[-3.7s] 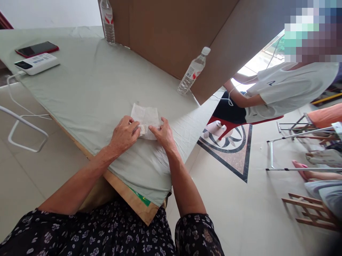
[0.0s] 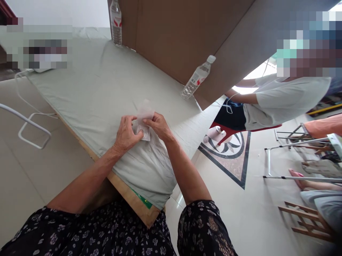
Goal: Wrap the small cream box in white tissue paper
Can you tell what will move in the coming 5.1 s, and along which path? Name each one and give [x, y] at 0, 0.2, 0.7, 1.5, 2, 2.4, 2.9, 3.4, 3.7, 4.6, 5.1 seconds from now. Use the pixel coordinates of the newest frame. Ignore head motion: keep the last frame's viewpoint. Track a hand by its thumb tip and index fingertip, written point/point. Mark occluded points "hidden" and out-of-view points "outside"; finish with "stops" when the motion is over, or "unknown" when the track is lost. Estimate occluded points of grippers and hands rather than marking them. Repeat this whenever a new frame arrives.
white tissue paper: [144, 119] [143, 121] [143, 134] [141, 131] [141, 127] [142, 129] [142, 129] [141, 129] [141, 130] [142, 134] [141, 134]
left hand: [139, 131]/[137, 118] [140, 130]/[138, 118] [142, 131]/[138, 129] [142, 133]/[142, 124] [141, 132]/[138, 115] [140, 132]/[138, 127] [141, 132]/[142, 127] [141, 132]/[140, 131] [141, 132]/[140, 131] [140, 132]/[139, 129] [141, 133]/[138, 119]
right hand: [142, 119]/[141, 118] [142, 122]/[141, 121] [144, 135]/[142, 132] [142, 129]/[144, 130] [138, 139]/[143, 126] [137, 140]/[143, 125] [136, 141]/[138, 129] [141, 137]/[146, 122] [146, 123]/[147, 119] [138, 141]/[140, 126] [142, 132]/[150, 117]

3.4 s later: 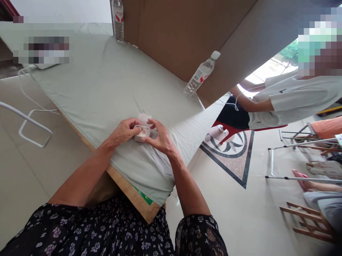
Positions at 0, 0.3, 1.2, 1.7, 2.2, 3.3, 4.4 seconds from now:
left hand: [142, 129]/[141, 128] [142, 129]/[141, 128] [141, 129]/[140, 127] [142, 130]/[140, 116] [142, 131]/[139, 115] [141, 130]/[139, 114] [142, 129]/[142, 117]
right hand: [142, 134]/[147, 119] [147, 120]/[148, 116] [139, 138]/[141, 123] [143, 129]/[151, 115] [144, 130]/[151, 116] [142, 119]/[143, 115] [142, 138]/[141, 128]

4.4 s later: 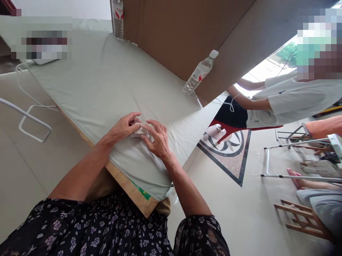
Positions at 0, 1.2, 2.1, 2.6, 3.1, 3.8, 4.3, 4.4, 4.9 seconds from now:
right hand: [142, 135]/[140, 125] [139, 135]/[144, 122] [143, 133]/[144, 127] [147, 129]/[145, 130] [144, 127]/[143, 132] [144, 129]/[141, 126] [150, 129]/[146, 129] [149, 130]/[145, 130] [145, 129]/[145, 133]

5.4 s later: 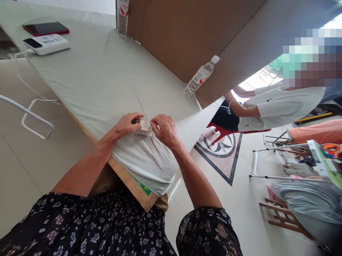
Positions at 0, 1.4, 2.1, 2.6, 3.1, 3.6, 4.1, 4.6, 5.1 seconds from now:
white tissue paper: [145, 127] [144, 127] [147, 120] [151, 116] [149, 114] [150, 117] [151, 117] [147, 117] [144, 127]
left hand: [140, 126]/[143, 117] [144, 120]/[144, 122] [147, 129]/[144, 108] [147, 126]/[146, 112] [143, 118]/[147, 112] [142, 116]/[140, 110] [131, 115]/[131, 116] [126, 110]/[128, 107] [135, 125]/[135, 127]
right hand: [151, 122]/[149, 124] [148, 121]/[147, 118] [155, 107]/[155, 109] [161, 89]/[160, 94] [144, 116]/[151, 117] [165, 115]/[163, 119] [165, 116]/[165, 117] [168, 114]/[169, 111] [151, 149]/[147, 147]

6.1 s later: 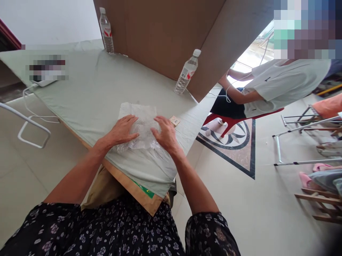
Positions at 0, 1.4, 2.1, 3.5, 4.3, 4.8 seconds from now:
white tissue paper: [140, 127] [138, 125] [138, 125] [137, 116] [139, 120] [139, 118]
small cream box: [174, 122] [139, 124] stops
left hand: [137, 135]/[138, 119] [136, 138]/[135, 118] [136, 139]/[136, 120] [134, 127]/[133, 128] [138, 126]/[135, 126] [131, 126]/[129, 123]
right hand: [153, 128]/[152, 118] [139, 130]/[138, 119] [140, 133]/[140, 121] [146, 124]/[146, 127] [149, 124]/[148, 124] [139, 134]/[136, 132]

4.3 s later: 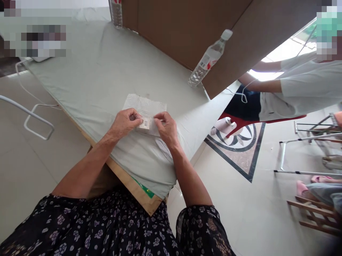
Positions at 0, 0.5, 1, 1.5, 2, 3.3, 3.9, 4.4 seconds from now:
white tissue paper: [145, 113] [145, 111] [141, 111] [145, 110] [153, 114] [150, 111] [147, 109] [146, 109]
left hand: [143, 120]/[140, 120] [136, 119]/[134, 116] [126, 118]/[118, 111] [131, 118]/[130, 117] [141, 124]/[144, 123] [145, 125]/[148, 124] [146, 123]/[146, 111] [145, 125]/[150, 114]
right hand: [156, 120]/[155, 119] [144, 129]/[140, 127] [141, 127]/[139, 124] [141, 125]/[139, 123] [157, 129]/[158, 121] [149, 116]/[158, 106] [151, 127]/[146, 110] [149, 112]/[154, 109]

